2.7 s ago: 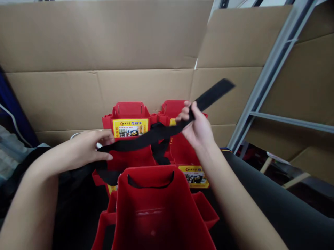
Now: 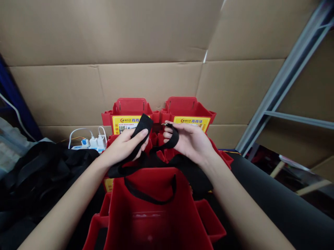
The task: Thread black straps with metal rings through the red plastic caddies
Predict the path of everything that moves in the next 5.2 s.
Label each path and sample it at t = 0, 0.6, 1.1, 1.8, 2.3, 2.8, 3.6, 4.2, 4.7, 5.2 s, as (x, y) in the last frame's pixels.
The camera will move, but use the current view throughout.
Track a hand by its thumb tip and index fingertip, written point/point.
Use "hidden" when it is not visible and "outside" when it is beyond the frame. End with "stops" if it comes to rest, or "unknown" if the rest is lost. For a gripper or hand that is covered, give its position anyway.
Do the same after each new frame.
left hand: (148, 129)/(146, 145) (146, 132)/(142, 136) (151, 144)/(149, 150) (154, 145)/(154, 143) (152, 140)/(148, 136) (154, 143)/(148, 138) (153, 142)/(152, 139) (154, 148)/(154, 144) (151, 144)/(152, 135) (152, 145)/(149, 142)
right hand: (172, 124)/(169, 121) (161, 138)/(157, 131) (158, 138)/(160, 138) (156, 140)/(155, 140) (155, 138)/(149, 136) (156, 145)/(155, 135) (155, 140)/(155, 134) (158, 150)/(155, 142) (153, 140)/(151, 138) (149, 148)/(151, 143)

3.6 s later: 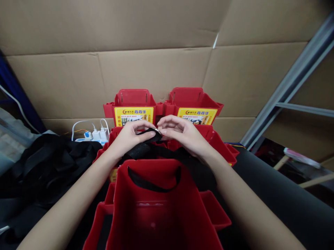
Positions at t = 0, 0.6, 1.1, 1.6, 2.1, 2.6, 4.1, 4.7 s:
black strap with metal rings: (156, 143) (156, 145) (155, 143) (156, 144) (157, 143) (159, 139) (164, 147) (158, 138)
left hand: (157, 133)/(156, 130) (158, 139)/(158, 136) (155, 135)/(156, 127) (156, 137)/(153, 134) (158, 137)/(149, 136) (156, 139)/(151, 136) (160, 144)/(156, 144) (157, 138)/(149, 133)
right hand: (160, 132)/(159, 126) (163, 142)/(159, 134) (157, 132)/(156, 129) (153, 140)/(155, 134) (162, 127)/(165, 127) (189, 104)/(192, 107) (162, 143)/(161, 138) (164, 139)/(159, 136)

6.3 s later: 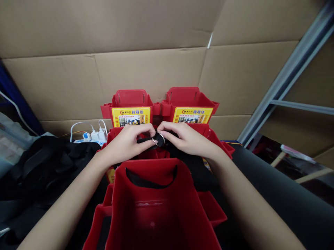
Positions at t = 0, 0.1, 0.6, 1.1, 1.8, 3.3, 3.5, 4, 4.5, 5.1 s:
black strap with metal rings: (160, 141) (159, 140) (167, 133) (161, 136) (159, 137) (163, 145) (163, 145) (165, 145) (164, 145) (161, 138)
left hand: (157, 141)/(155, 140) (154, 141)/(151, 141) (144, 135)/(136, 133) (142, 135)/(140, 133) (144, 133)/(141, 131) (154, 137)/(152, 135) (153, 136)/(152, 136) (157, 141)/(159, 137) (152, 133)/(154, 135) (146, 126)/(147, 127)
right hand: (161, 132)/(159, 138) (162, 128)/(160, 134) (227, 128)/(224, 124) (180, 127)/(177, 129) (181, 127)/(182, 123) (154, 143)/(163, 141) (152, 141)/(158, 133) (156, 138)/(158, 132) (153, 142)/(154, 131) (159, 137)/(161, 129)

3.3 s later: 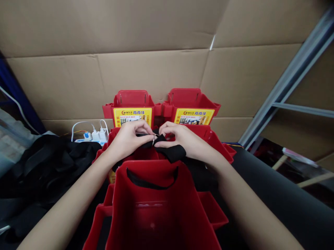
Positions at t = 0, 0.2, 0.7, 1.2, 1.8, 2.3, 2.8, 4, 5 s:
black strap with metal rings: (164, 146) (164, 146) (166, 146) (166, 146) (162, 139) (157, 137) (158, 138) (159, 135) (156, 114)
left hand: (155, 138)/(153, 136) (155, 137)/(154, 136) (158, 142)/(161, 138) (154, 134)/(155, 135) (147, 127)/(149, 127) (137, 114)/(135, 115) (116, 108)/(114, 108) (149, 134)/(144, 137) (154, 72)/(153, 64)
right hand: (155, 144)/(164, 142) (154, 142)/(160, 134) (157, 139)/(159, 133) (154, 143)/(155, 131) (160, 137)/(163, 129) (153, 145)/(150, 133) (158, 149)/(156, 146) (165, 139)/(164, 138) (175, 149)/(163, 136)

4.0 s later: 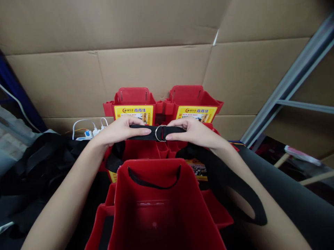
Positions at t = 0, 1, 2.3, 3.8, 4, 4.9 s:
red plastic caddy: (158, 207) (158, 207) (158, 207) (160, 216) (158, 219) hidden
black strap with metal rings: (161, 133) (157, 112) (163, 202) (154, 192) (156, 187) (246, 122)
left hand: (151, 132)/(146, 135) (157, 67)/(156, 58) (128, 161)/(137, 156) (138, 222)/(136, 232) (147, 228)/(145, 237) outside/(177, 235)
right hand: (167, 136)/(166, 135) (178, 147)/(166, 134) (210, 179)/(202, 167) outside unknown

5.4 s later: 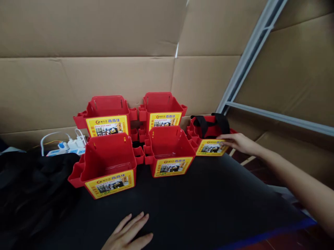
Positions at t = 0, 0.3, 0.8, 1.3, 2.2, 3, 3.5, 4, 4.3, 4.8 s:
red plastic caddy: (170, 151) (170, 151) (170, 151) (170, 151) (179, 160) (137, 199) stops
black strap with metal rings: hidden hidden hidden hidden hidden (57, 172) (125, 136) (133, 129) (130, 148) (135, 125)
left hand: outside/(154, 234) (143, 249)/(152, 233) (134, 228)/(144, 207) (124, 213)/(137, 202) (122, 211)/(131, 208) (57, 168)/(59, 169) (116, 127)/(120, 130) (75, 134)/(83, 138) (114, 138)/(118, 139) (108, 137)/(111, 140)

